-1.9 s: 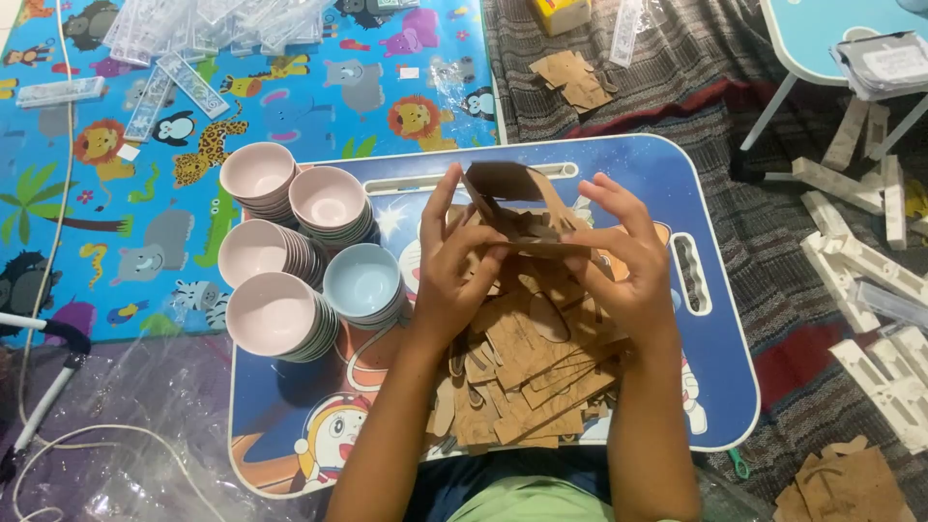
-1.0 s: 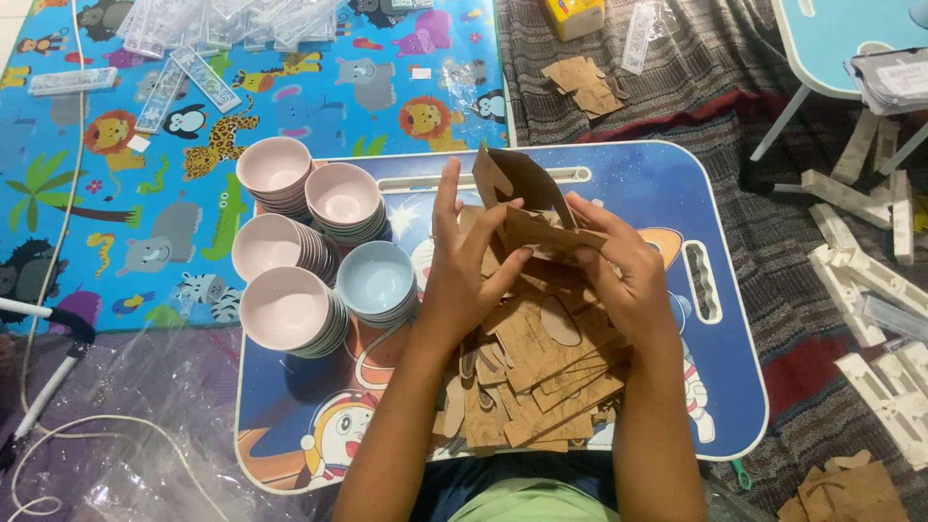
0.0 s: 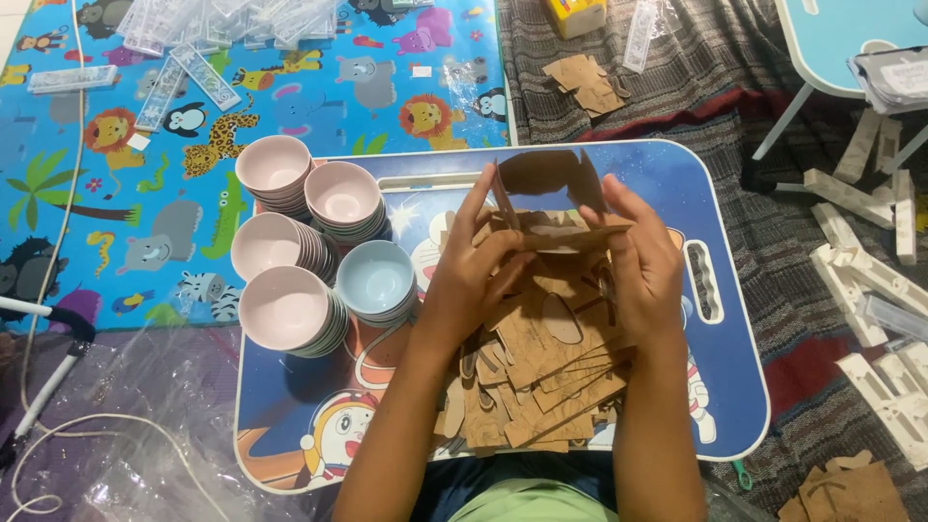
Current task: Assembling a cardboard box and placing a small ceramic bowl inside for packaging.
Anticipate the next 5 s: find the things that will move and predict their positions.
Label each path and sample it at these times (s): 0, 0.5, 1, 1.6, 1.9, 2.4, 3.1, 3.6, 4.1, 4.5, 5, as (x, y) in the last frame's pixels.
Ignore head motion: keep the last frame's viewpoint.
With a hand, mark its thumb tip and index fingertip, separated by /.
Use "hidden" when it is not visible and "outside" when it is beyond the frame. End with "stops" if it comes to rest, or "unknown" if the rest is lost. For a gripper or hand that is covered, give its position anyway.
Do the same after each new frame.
brown cardboard gift box: (552, 203) (551, 220) (555, 216) (544, 225) (542, 226) (537, 217) (545, 211) (553, 211) (553, 207) (539, 210) (534, 217)
left hand: (533, 251)/(522, 247) (546, 263)/(465, 171) (546, 272)/(480, 193) (545, 280)/(537, 224) (541, 280)/(550, 234) (550, 281)/(499, 258) (553, 270)/(501, 258) (551, 270)/(512, 263) (550, 266)/(509, 261) (555, 275)/(503, 267) (556, 270)/(491, 256)
right hand: (618, 231)/(596, 194) (632, 247)/(600, 209) (608, 260)/(601, 190) (596, 254)/(578, 211) (594, 256)/(572, 213) (595, 243)/(573, 228) (619, 241)/(589, 211) (609, 228)/(605, 197) (578, 237)/(610, 185) (578, 240)/(580, 225) (557, 262)/(572, 218)

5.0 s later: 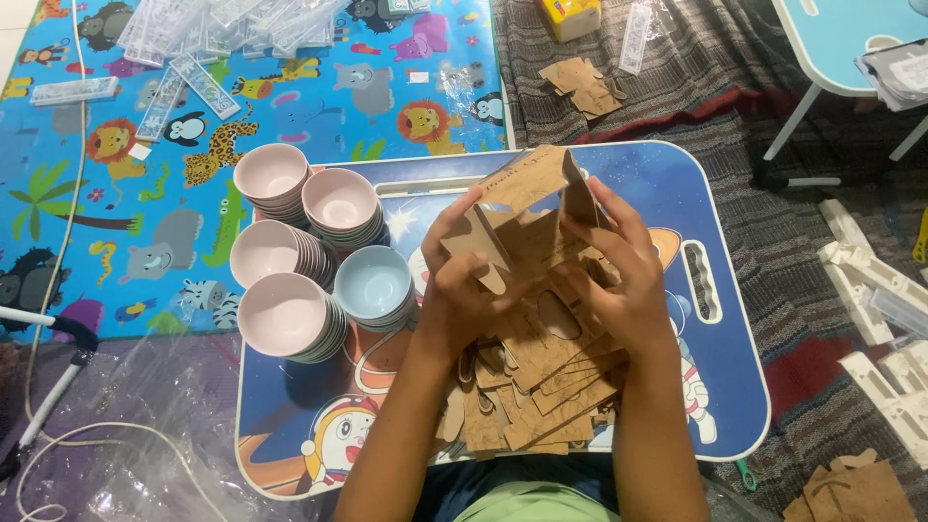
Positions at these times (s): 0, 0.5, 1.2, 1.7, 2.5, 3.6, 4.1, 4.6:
brown cardboard gift box: (528, 220) (563, 224) (560, 223) (595, 227) (587, 219) (557, 213) (533, 208) (526, 201)
left hand: (551, 273)/(485, 260) (546, 279)/(528, 269) (533, 265)/(536, 266) (540, 271)/(519, 245) (540, 275)/(553, 242) (547, 285)/(535, 228) (509, 251)/(503, 216) (509, 247)/(507, 214)
right hand: (553, 265)/(566, 221) (561, 285)/(654, 175) (568, 267)/(603, 188) (612, 240)/(634, 184) (516, 268)/(572, 221) (505, 289)/(548, 217) (529, 287)/(596, 197) (585, 248)/(613, 197)

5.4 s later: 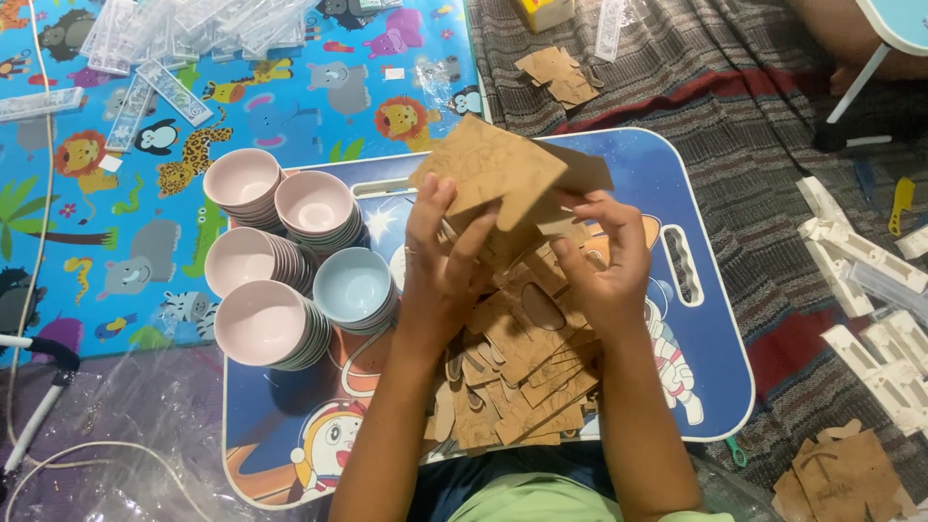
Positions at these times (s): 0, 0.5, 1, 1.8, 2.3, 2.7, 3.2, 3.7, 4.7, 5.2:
brown cardboard gift box: (508, 186) (515, 192) (512, 193) (517, 190) (520, 191) (524, 191) (522, 193) (506, 193) (486, 203) (487, 199)
left hand: (477, 240)/(491, 216) (491, 238)/(499, 226) (493, 239)/(497, 227) (503, 243)/(507, 233) (507, 246)/(516, 232) (502, 244)/(521, 234) (500, 242)/(473, 220) (487, 236)/(459, 201) (496, 250)/(455, 222) (494, 242)/(476, 225)
right hand: (554, 241)/(581, 216) (565, 224)/(595, 219) (565, 223)/(596, 221) (575, 217)/(604, 199) (567, 219)/(593, 191) (564, 221)/(588, 189) (561, 231)/(572, 210) (525, 263)/(532, 231) (509, 281)/(506, 251) (549, 262)/(543, 241)

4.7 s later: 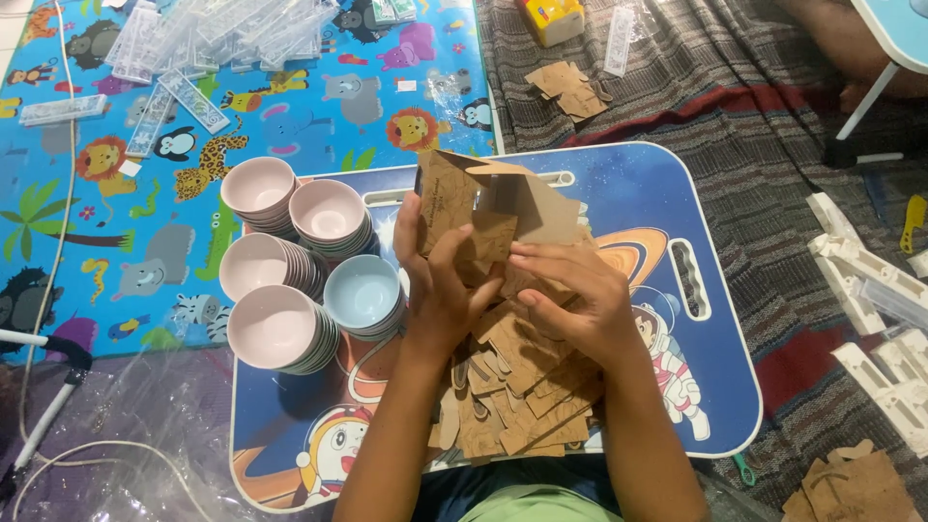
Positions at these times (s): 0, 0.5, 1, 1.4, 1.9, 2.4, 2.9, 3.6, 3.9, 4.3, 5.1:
brown cardboard gift box: (493, 215) (494, 211) (495, 212) (494, 214) (504, 219) (512, 223) (516, 213) (531, 223) stops
left hand: (502, 260)/(463, 232) (500, 252)/(483, 236) (502, 252)/(503, 240) (504, 260)/(506, 251) (515, 271)/(516, 258) (523, 283)/(513, 253) (504, 265)/(514, 233) (523, 270)/(540, 254) (512, 264)/(536, 249) (514, 264)/(533, 249) (505, 266)/(534, 248)
right hand: (515, 291)/(512, 262) (554, 273)/(549, 252) (556, 270)/(542, 252) (548, 257)/(538, 236) (552, 275)/(558, 210) (550, 269)/(551, 218) (549, 260)/(557, 226) (586, 231)/(595, 205) (585, 229)/(575, 220) (586, 229)/(574, 225) (559, 237)/(554, 227)

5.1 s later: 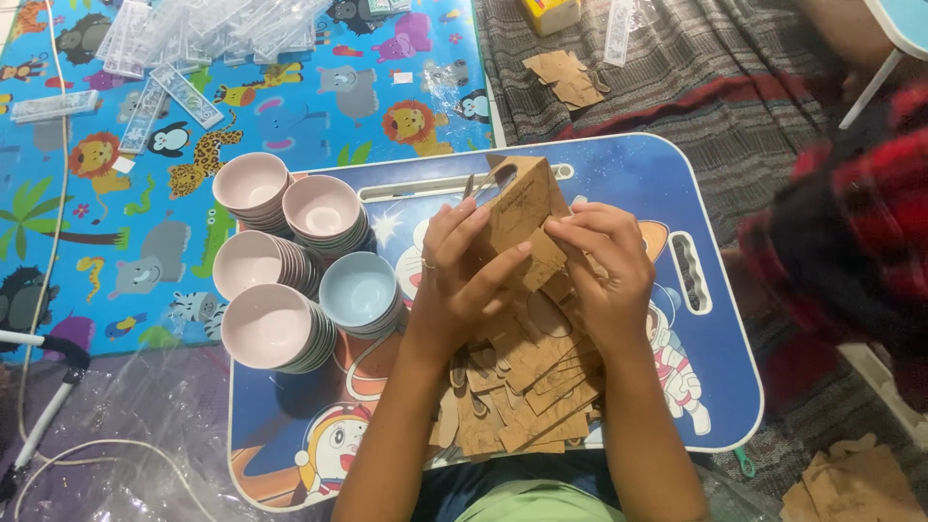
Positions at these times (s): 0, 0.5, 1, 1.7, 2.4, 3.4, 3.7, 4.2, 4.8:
brown cardboard gift box: (522, 220) (516, 216) (493, 207) (486, 207) (511, 220) (518, 217) (512, 216) stops
left hand: (503, 263)/(532, 245) (499, 260)/(524, 242) (506, 263)/(468, 234) (507, 280)/(426, 221) (520, 283)/(487, 239) (529, 275)/(516, 249) (520, 261)/(519, 247) stops
right hand: (558, 232)/(552, 223) (549, 239)/(545, 232) (567, 245)/(571, 196) (542, 243)/(542, 243) (562, 276)/(592, 212) (543, 260)/(581, 218) (545, 255)/(559, 223) (545, 257)/(549, 231) (547, 255)/(546, 229)

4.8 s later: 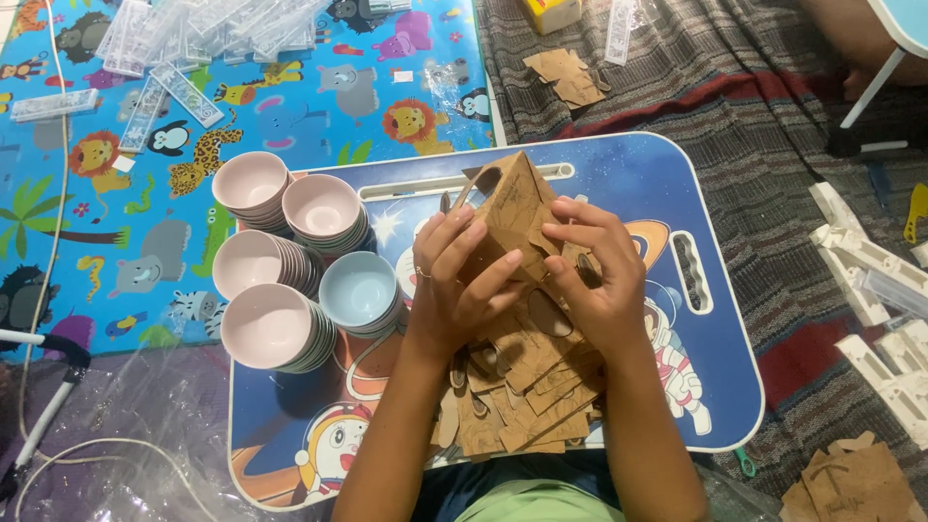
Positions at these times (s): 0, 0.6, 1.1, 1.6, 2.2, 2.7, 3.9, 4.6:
left hand: (519, 260)/(520, 252) (524, 266)/(525, 255) (530, 274)/(528, 257) (532, 272)/(527, 255) (533, 274)/(531, 260) (538, 276)/(536, 262) (520, 277)/(497, 268) (540, 283)/(490, 239)
right hand: (548, 255)/(548, 228) (546, 253)/(549, 230) (542, 255)/(544, 234) (546, 253)/(543, 236) (540, 254)/(542, 239) (539, 254)/(542, 238) (524, 289)/(556, 222) (519, 288)/(561, 234)

